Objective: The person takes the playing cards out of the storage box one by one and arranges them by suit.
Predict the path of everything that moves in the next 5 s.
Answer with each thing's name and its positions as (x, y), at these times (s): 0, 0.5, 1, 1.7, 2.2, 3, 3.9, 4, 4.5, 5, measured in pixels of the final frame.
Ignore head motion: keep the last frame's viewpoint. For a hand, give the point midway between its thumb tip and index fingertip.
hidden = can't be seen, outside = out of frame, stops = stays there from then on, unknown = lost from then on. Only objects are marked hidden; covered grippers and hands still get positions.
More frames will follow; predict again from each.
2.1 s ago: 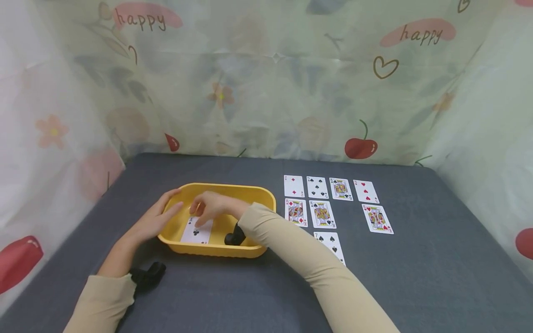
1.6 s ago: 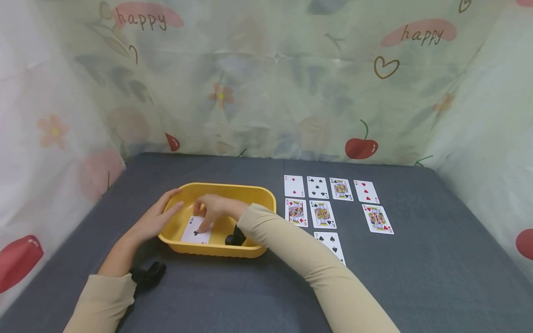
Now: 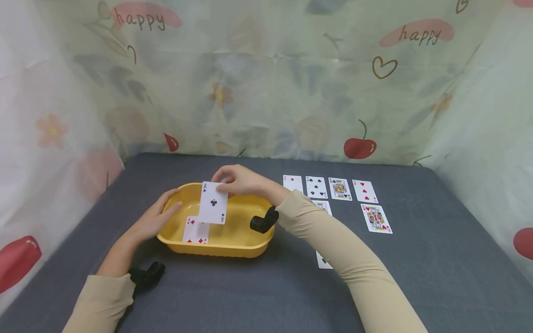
ace of clubs playing card: (213, 203) (243, 193) (268, 191) (315, 193) (342, 201) (349, 213) stops
right hand: (217, 186) (246, 176) (271, 173) (315, 176) (339, 184) (346, 198) (344, 199) (345, 198) (325, 189) (269, 185)

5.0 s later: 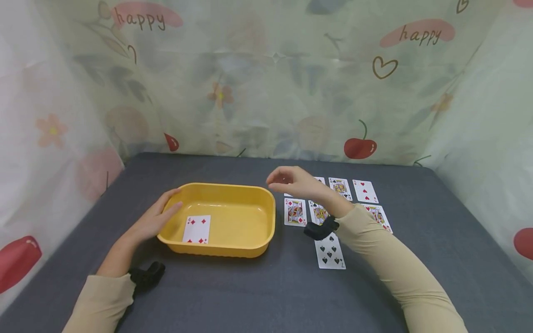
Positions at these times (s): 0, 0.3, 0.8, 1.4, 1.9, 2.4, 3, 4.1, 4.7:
four of diamonds playing card: (197, 230) (197, 230) (197, 230) (197, 230) (197, 230) (196, 229) (203, 221) (273, 197) (300, 220)
right hand: (269, 185) (241, 188) (210, 200) (201, 212) (203, 220) (204, 216) (209, 199) (283, 180) (307, 203)

